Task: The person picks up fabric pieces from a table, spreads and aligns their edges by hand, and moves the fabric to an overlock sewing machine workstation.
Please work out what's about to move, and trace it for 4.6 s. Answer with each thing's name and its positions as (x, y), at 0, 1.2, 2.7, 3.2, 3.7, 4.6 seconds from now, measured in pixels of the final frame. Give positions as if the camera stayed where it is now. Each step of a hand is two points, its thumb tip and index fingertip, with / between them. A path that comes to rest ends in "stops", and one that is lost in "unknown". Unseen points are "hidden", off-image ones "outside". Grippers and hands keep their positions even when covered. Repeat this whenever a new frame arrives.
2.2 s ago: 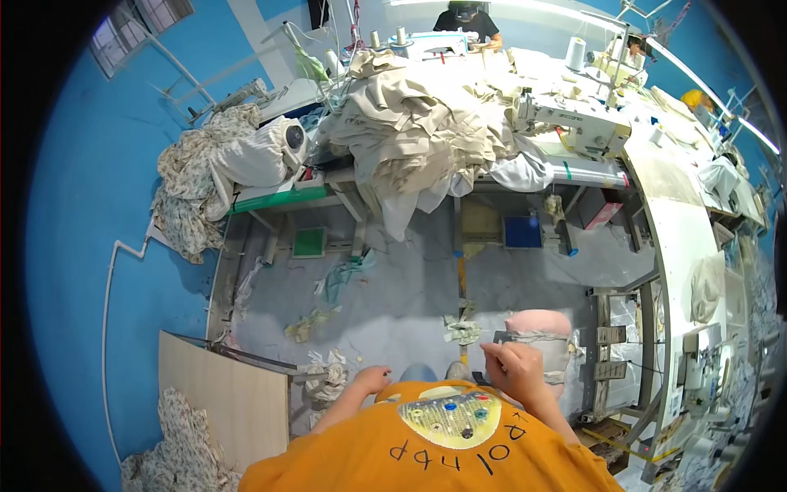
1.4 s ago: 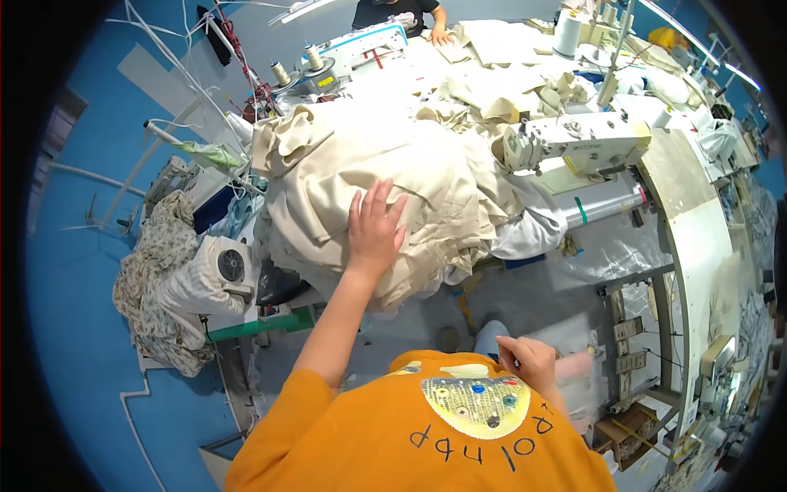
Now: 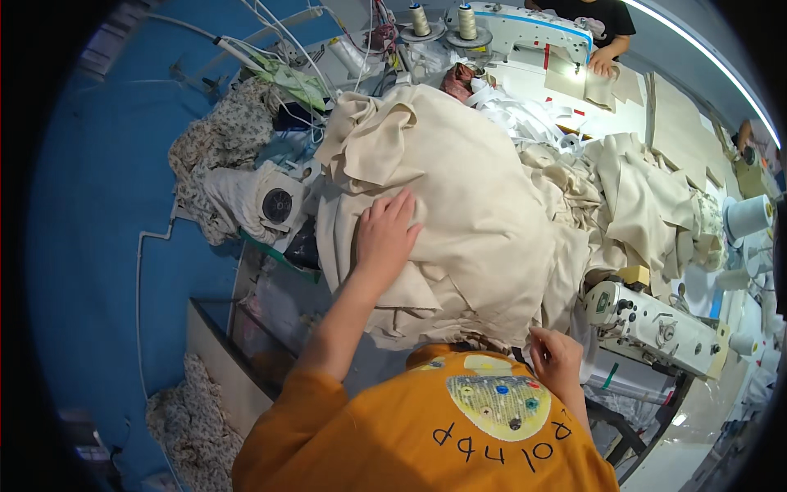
left hand: (417, 230)/(416, 200) (403, 165)/(378, 140) (352, 235)/(333, 215) (354, 234)/(341, 218) (393, 237)/(379, 212) (335, 200)/(327, 186)
right hand: (537, 342)/(536, 333) (501, 287)/(535, 284) (529, 287)/(549, 284) (526, 275)/(538, 275) (537, 268)/(549, 265) (538, 246)/(552, 250)

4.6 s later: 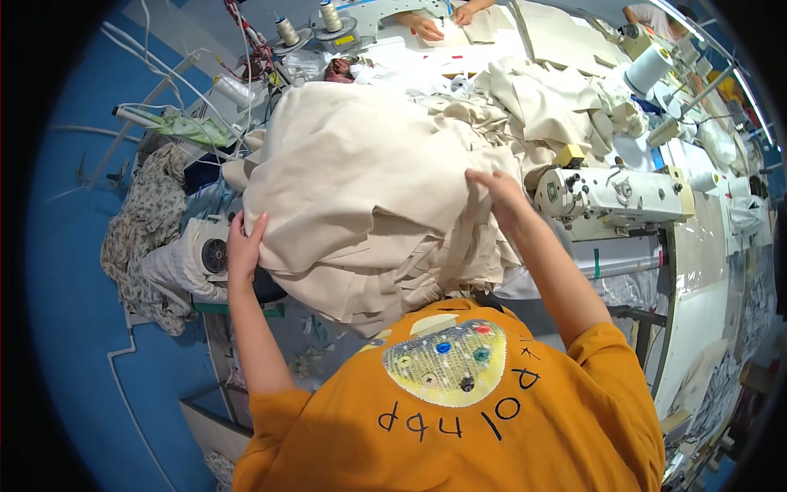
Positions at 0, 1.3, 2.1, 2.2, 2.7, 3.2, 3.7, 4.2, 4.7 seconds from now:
stack of beige fabric pieces: (363, 191) (350, 191) (340, 195) (336, 195) (332, 186) (328, 186) (323, 170) (191, 230) (274, 231)
left hand: (265, 215)/(253, 209) (270, 204)/(266, 198) (310, 311)/(305, 303) (310, 314)/(303, 307) (305, 296)/(298, 286) (312, 288)/(302, 280) (302, 295)/(302, 279) (286, 290)/(231, 279) (302, 273)/(230, 269)
right hand: (467, 169)/(482, 172) (397, 178)/(437, 154) (368, 99)/(391, 87) (362, 107)/(386, 92) (365, 119)/(365, 95) (365, 134)/(364, 101) (333, 89)/(326, 90) (254, 342)/(229, 310) (243, 247)/(228, 218)

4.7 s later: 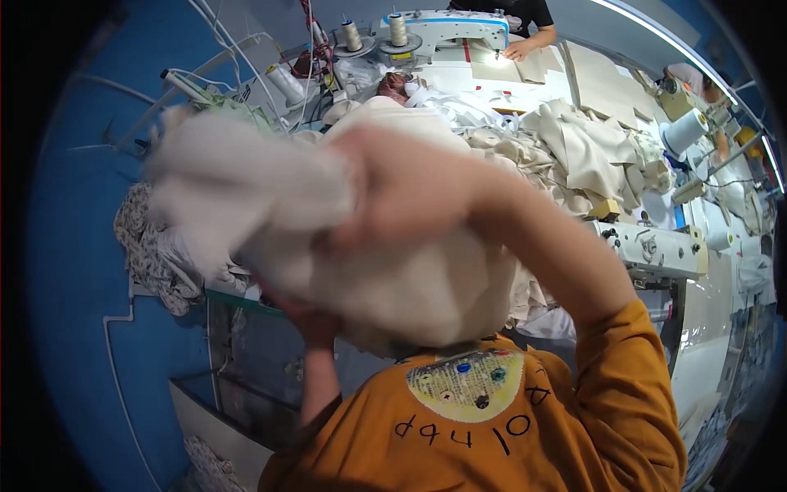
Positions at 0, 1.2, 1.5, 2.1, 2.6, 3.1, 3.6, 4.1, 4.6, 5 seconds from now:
stack of beige fabric pieces: (332, 240) (387, 212) (384, 216) (387, 228) (363, 239) (447, 251) (598, 325) (650, 409) (674, 454) (718, 408)
left hand: (341, 284)/(264, 267) (376, 264)/(346, 231) (373, 273)/(344, 242) (322, 295)/(312, 288) (288, 285)/(311, 274) (305, 259)/(300, 226) (427, 244)/(443, 230) (632, 304)/(624, 285) (705, 389)/(703, 374) (736, 352)/(733, 348)
right hand: (328, 259)/(305, 222) (417, 175)/(424, 154) (401, 199)/(405, 181) (406, 192)/(413, 170) (374, 247)/(368, 216) (534, 281)/(522, 232) (676, 397)/(683, 357) (673, 462)/(676, 450) outside/(663, 484) (713, 454)/(714, 442)

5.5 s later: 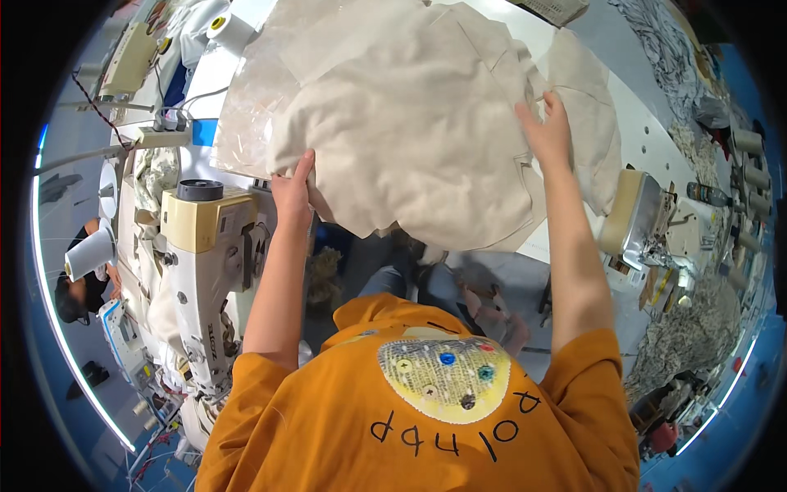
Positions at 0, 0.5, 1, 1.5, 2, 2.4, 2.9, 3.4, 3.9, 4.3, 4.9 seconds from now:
stack of beige fabric pieces: (418, 135) (408, 125) (408, 123) (408, 131) (400, 136) (398, 129) (400, 120) (392, 119) (401, 114) (402, 113) (372, 94)
left hand: (311, 151)/(298, 147) (306, 139)/(295, 143) (404, 214)/(399, 193) (458, 232)/(464, 219) (458, 231)/(463, 218) (392, 195)/(390, 163) (376, 192)/(368, 156) (376, 193)/(368, 158) (374, 191)/(365, 159) (373, 185)/(364, 156) (363, 185)/(353, 159)
right hand: (512, 109)/(544, 93) (488, 103)/(508, 76) (523, 195)/(530, 182) (518, 202)/(536, 183) (516, 193)/(529, 176) (512, 181)/(525, 154) (477, 129)/(488, 100) (448, 56)/(455, 44) (458, 38)/(469, 18) (464, 28)/(471, 21) (454, 66)/(442, 57)

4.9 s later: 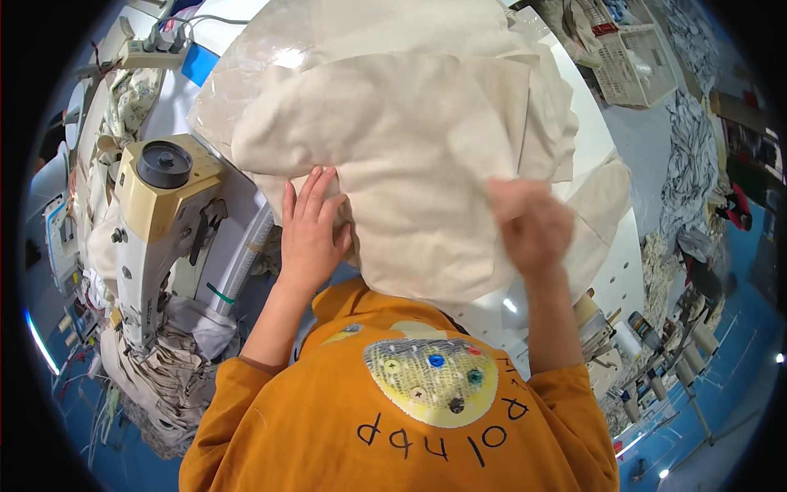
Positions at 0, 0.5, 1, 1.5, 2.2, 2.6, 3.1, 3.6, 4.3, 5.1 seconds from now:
stack of beige fabric pieces: (400, 166) (389, 162) (383, 165) (378, 164) (380, 160) (384, 160) (389, 166) (408, 167) stops
left hand: (342, 226)/(343, 197) (401, 221)/(430, 202) (387, 223)/(416, 206) (385, 224)/(413, 204) (395, 222)/(414, 204) (389, 223)/(413, 208) (382, 243)/(398, 238) (416, 228)/(425, 225) (386, 234)/(404, 230) (387, 235)/(404, 231)
right hand: (505, 194)/(502, 186) (455, 204)/(457, 192) (522, 138)/(508, 131) (496, 136)/(490, 132) (505, 134)/(506, 128) (586, 155)/(593, 144) (539, 143)/(550, 140) (545, 164)/(551, 160) (498, 162)/(521, 138) (469, 182)/(489, 161)

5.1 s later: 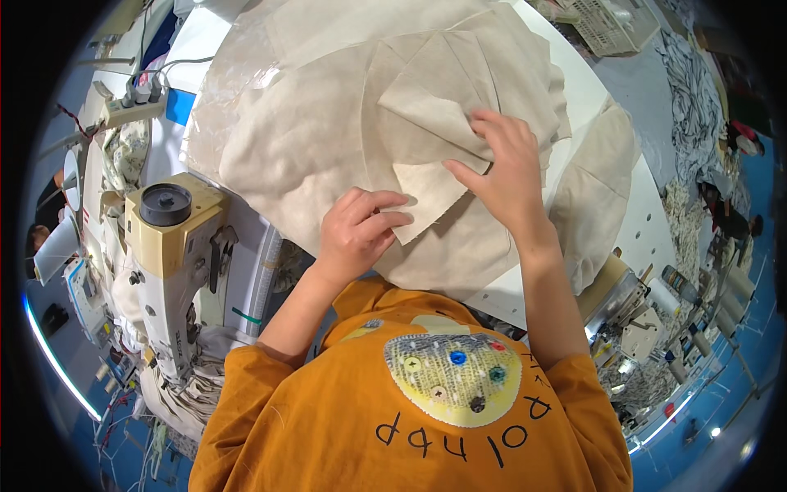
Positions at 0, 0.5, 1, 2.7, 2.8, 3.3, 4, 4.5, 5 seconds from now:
left hand: (388, 227)/(402, 220) (378, 225)/(396, 214) (369, 225)/(390, 212) (371, 221)/(388, 212) (372, 221)/(389, 211) (373, 221)/(381, 206) (376, 226)/(396, 202) (356, 247)/(363, 237) (335, 253)/(324, 248)
right hand: (458, 158)/(473, 131) (431, 212)/(426, 207) (414, 202)/(416, 180) (512, 149)/(501, 142) (512, 149)/(501, 142) (419, 216)/(417, 203) (409, 233)/(404, 221) (486, 137)/(489, 126) (445, 217)/(458, 173)

